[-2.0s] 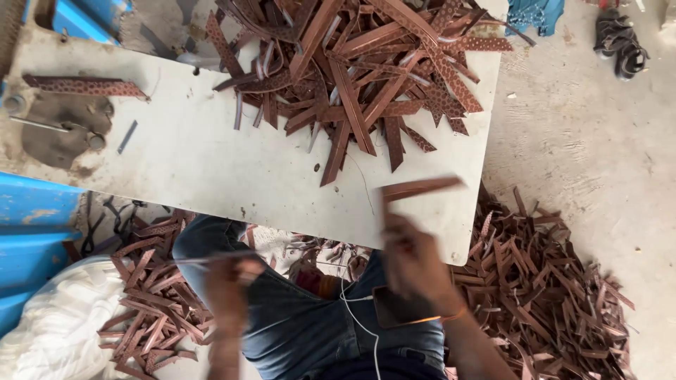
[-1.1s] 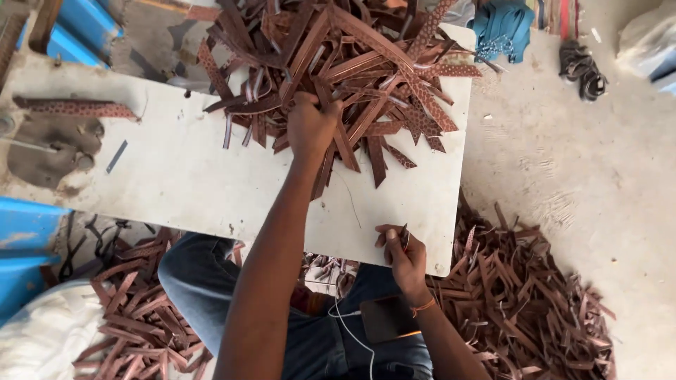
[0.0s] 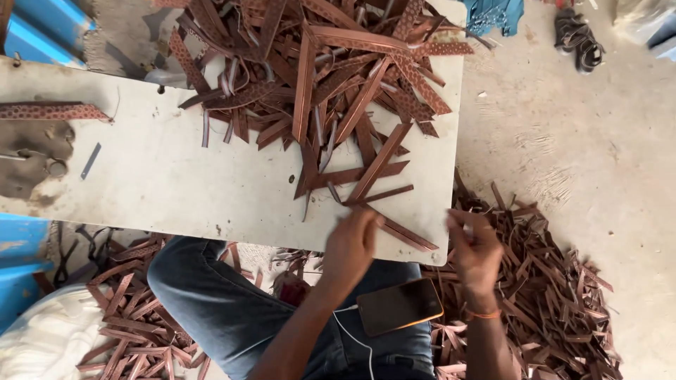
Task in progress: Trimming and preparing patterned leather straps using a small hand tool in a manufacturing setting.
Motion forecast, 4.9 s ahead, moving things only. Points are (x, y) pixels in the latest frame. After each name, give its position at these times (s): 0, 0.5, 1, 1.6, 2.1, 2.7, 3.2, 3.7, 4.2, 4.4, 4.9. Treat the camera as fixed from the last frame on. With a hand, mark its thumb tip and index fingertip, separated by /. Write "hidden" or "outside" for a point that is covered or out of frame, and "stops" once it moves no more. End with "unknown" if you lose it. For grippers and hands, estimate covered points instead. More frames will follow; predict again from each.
small red-handled thread snips: (409, 225) (401, 223) (401, 239) (421, 241) (403, 237) (396, 236) stops
brown V-shaped leather strap: (368, 182) (394, 201) (397, 203) stops
thin grey-brown strip: (334, 193) (354, 225) (354, 229) (368, 238) (379, 246) (374, 241) (379, 244) (376, 243) (377, 246) (362, 236) (363, 237)
left hand: (376, 221)/(374, 218) (385, 240)/(380, 238) (392, 245)/(386, 228) (383, 227)/(383, 229) (386, 227)/(382, 229) (380, 224)/(377, 227) (384, 226)/(379, 228) (380, 226)/(378, 229) (383, 229)/(379, 231) (374, 225)/(377, 226) (377, 223)/(377, 226)
right hand: (451, 222)/(452, 213) (393, 220)/(404, 214) (394, 238)/(394, 230) (399, 248)/(422, 219) (402, 243)/(403, 231) (407, 239)/(406, 229) (404, 239)/(404, 228) stops

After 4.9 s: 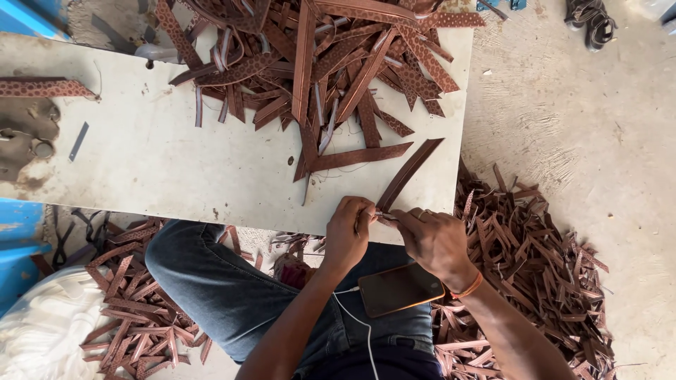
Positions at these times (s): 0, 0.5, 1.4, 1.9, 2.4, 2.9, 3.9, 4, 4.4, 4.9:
small red-handled thread snips: (389, 216) (389, 216) (384, 217) (387, 217) (389, 222) (393, 219) (392, 235) (405, 231) (404, 223) (401, 228)
thin grey-brown strip: (357, 222) (362, 224) (364, 230) (355, 226) (348, 226) (338, 226) (256, 220) (260, 220) hidden hidden
left hand: (371, 207)/(371, 210) (371, 211)/(371, 212) (368, 212)/(361, 215) (360, 208)/(357, 211) (349, 209)/(352, 213) (341, 212)/(350, 212) (252, 241)/(240, 229) (253, 241)/(249, 232) (294, 254)/(287, 251) (317, 172)/(307, 161)
right hand: (396, 220)/(395, 214) (392, 220)/(393, 210) (391, 220)/(386, 212) (390, 220)/(398, 217) (389, 225)/(396, 221) (385, 222)/(397, 212) (375, 236)/(377, 219) (387, 230)/(388, 219) (384, 221)/(384, 212) (382, 224)/(382, 216)

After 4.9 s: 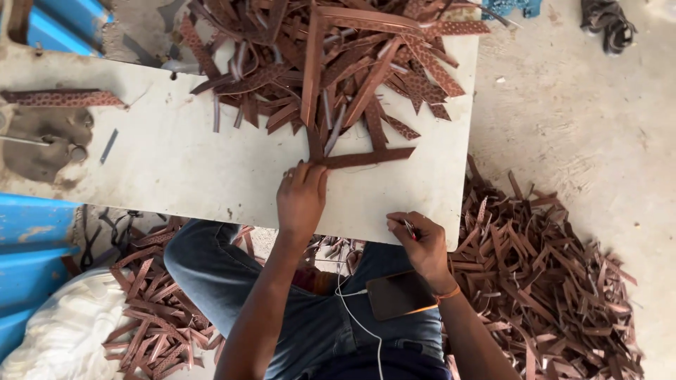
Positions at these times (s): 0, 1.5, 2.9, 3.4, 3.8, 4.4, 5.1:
small red-handled thread snips: (410, 229) (448, 231) (415, 225) (418, 221) (394, 214) (398, 214) hidden
brown V-shaped leather strap: (349, 160) (401, 213) (389, 179) (391, 184) (392, 185) (393, 186) (397, 190)
left hand: (328, 175)/(319, 164) (388, 209)/(387, 205) (380, 211)/(377, 204) (371, 204)/(373, 206) (378, 204)/(375, 206) (371, 201)/(374, 202) (368, 211)/(369, 212)
right hand: (391, 225)/(391, 217) (423, 219)/(429, 198) (399, 228)/(406, 206) (397, 222)/(407, 201) (395, 220)/(395, 208) (398, 221)/(397, 209) (411, 234)/(408, 226)

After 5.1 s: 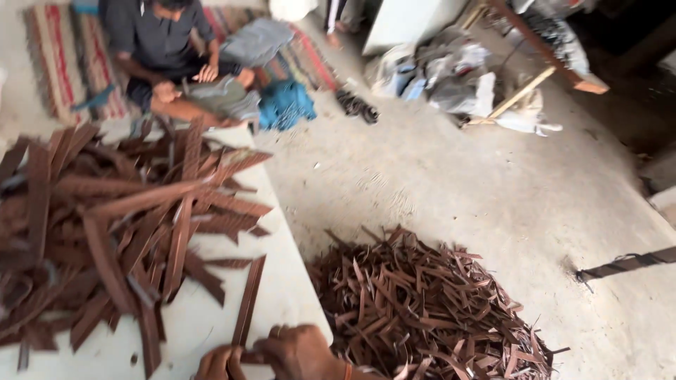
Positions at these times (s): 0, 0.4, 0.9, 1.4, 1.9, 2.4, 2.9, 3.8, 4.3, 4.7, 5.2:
small red-handled thread snips: hidden hidden (259, 350) (240, 345) (237, 351) (235, 349) (242, 343) (236, 348) (241, 349) (241, 350) (236, 344)
brown V-shaped leather strap: (246, 315) (242, 322) (231, 318) stops
left hand: (232, 350)/(234, 350) (238, 352)/(236, 348) (220, 349)/(221, 351) (223, 350)/(220, 359) (219, 351)/(215, 358) (215, 349)/(213, 357) (222, 350)/(217, 356) (214, 351)/(212, 357) (218, 351)/(215, 359) (214, 348)/(214, 360) (212, 349)/(215, 364)
right hand: (267, 355)/(261, 349) (273, 373)/(251, 360) (251, 350)/(248, 338) (248, 346)/(247, 338) (247, 355)/(240, 345) (243, 351)/(243, 344) (245, 346)/(242, 336) (241, 352)/(237, 339) (244, 351)/(239, 343) (247, 352)/(242, 342) (240, 350)/(237, 336)

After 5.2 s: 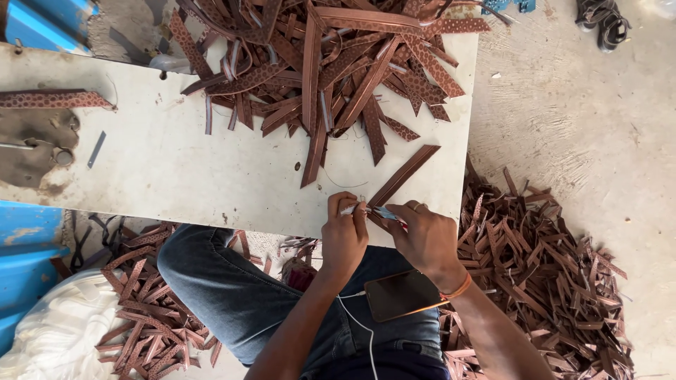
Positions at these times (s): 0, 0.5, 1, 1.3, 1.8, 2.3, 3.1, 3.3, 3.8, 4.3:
small red-handled thread snips: (387, 213) (389, 214) (385, 216) (383, 215) (381, 216) (382, 216) (381, 209) (400, 221) (410, 238) (380, 245)
brown V-shaped leather strap: (388, 189) (387, 187) (387, 190) (381, 190) (383, 188) (387, 191) (383, 186) (382, 192) (348, 202) (367, 221)
left hand: (364, 205)/(359, 218) (369, 208)/(364, 216) (361, 203)/(363, 213) (355, 201)/(353, 203) (368, 209)/(361, 210) (362, 201)/(355, 207) (350, 200)/(350, 209) (350, 198)/(349, 207) (305, 199)/(301, 194) (322, 213)/(319, 209)
right hand: (388, 220)/(389, 207) (385, 218)/(395, 212) (388, 220)/(395, 217) (383, 218)/(392, 217) (384, 221)/(393, 219) (380, 222)/(389, 217) (379, 215)/(387, 209) (377, 224)/(394, 203) (385, 237)/(383, 223) (365, 245)/(361, 249)

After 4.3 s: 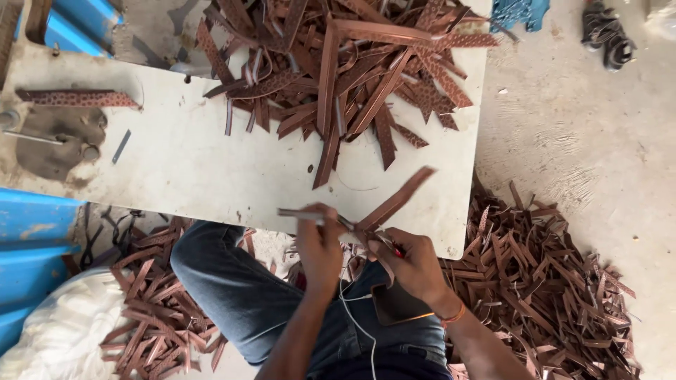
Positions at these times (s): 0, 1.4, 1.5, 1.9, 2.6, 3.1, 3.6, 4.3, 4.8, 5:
small red-handled thread snips: (389, 245) (371, 221) (383, 232) (362, 267) (305, 295) hidden hidden (405, 225) (407, 229) (410, 233)
brown V-shaped leather strap: (378, 216) (367, 197) (367, 198) (336, 226) (160, 367) hidden hidden hidden hidden hidden
brown V-shaped leather strap: (330, 56) (330, 56) (330, 56) (330, 56) (330, 56) (317, 57) (327, 172) (399, 184) (398, 189) (405, 188)
left hand: (333, 213)/(330, 210) (320, 203)/(324, 203) (320, 204)/(325, 205) (296, 234)/(298, 230) (336, 276)/(336, 267) (343, 93)/(329, 90) (388, 213)/(391, 224) (388, 223)/(384, 207) (384, 217)/(381, 214) (388, 218)/(380, 216)
right hand: (374, 244)/(370, 248) (369, 224)/(370, 213) (368, 231)/(383, 206) (356, 264)/(348, 261) (310, 295)/(285, 274) (414, 209)/(406, 212) (409, 202)/(404, 185) (401, 227)/(402, 216) (418, 233)/(415, 218) (417, 238)/(412, 216)

